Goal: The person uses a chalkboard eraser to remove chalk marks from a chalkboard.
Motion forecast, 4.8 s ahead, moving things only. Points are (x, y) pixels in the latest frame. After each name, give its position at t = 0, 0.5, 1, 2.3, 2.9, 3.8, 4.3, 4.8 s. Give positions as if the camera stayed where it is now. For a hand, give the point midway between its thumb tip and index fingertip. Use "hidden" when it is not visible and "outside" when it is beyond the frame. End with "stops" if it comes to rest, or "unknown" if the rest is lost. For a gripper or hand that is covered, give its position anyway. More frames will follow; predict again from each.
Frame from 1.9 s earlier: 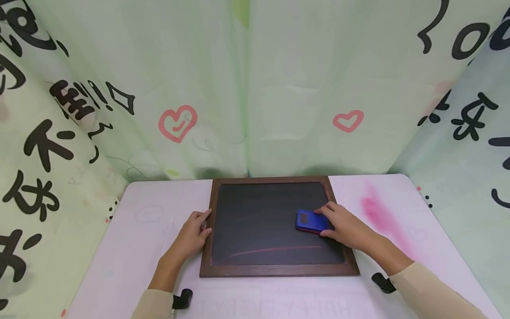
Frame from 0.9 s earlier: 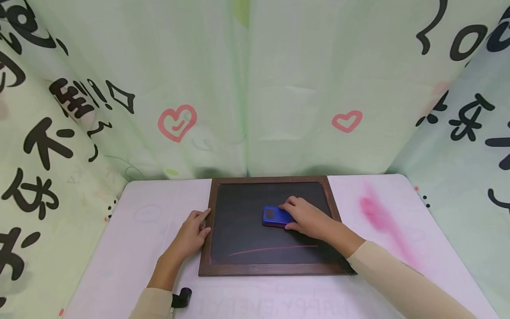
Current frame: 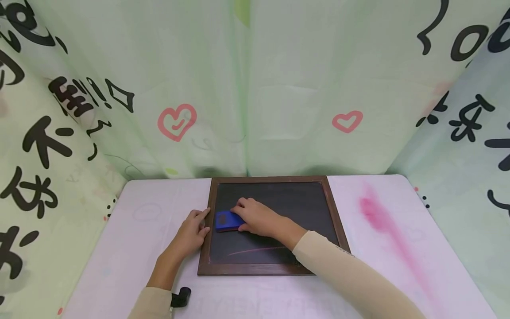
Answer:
blue chalkboard eraser: (231, 221) (226, 222) (240, 224) (311, 224) (310, 226) (295, 236) (272, 238) (245, 240)
right hand: (242, 218) (238, 219) (251, 222) (322, 224) (321, 227) (306, 237) (283, 238) (256, 240)

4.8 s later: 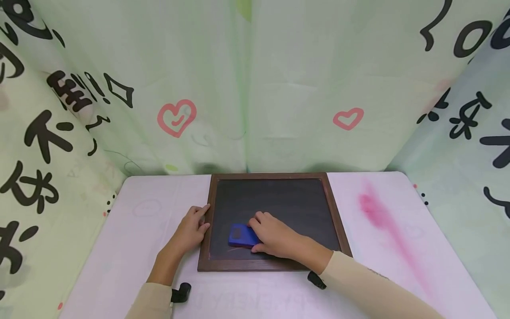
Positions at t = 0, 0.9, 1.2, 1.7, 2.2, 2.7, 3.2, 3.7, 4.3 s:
blue chalkboard eraser: (245, 236) (224, 244) (229, 247) (256, 242) (286, 238) (310, 235) (312, 235) (289, 233) (243, 239)
right hand: (256, 236) (238, 244) (243, 244) (268, 241) (298, 237) (321, 234) (322, 233) (300, 233) (255, 239)

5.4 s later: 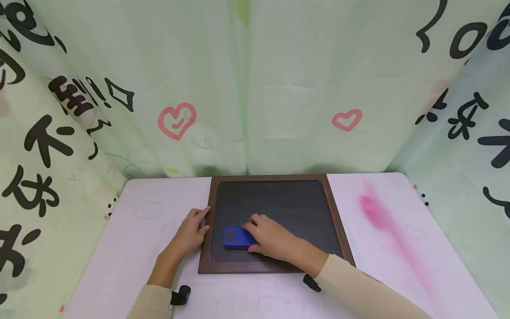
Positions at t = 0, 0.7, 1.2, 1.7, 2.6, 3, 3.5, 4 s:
blue chalkboard eraser: (239, 237) (295, 230) (313, 230) (313, 230) (317, 212) (333, 198) (356, 192) hidden
right hand: (252, 236) (305, 228) (323, 228) (323, 228) (328, 212) (343, 200) (364, 195) unknown

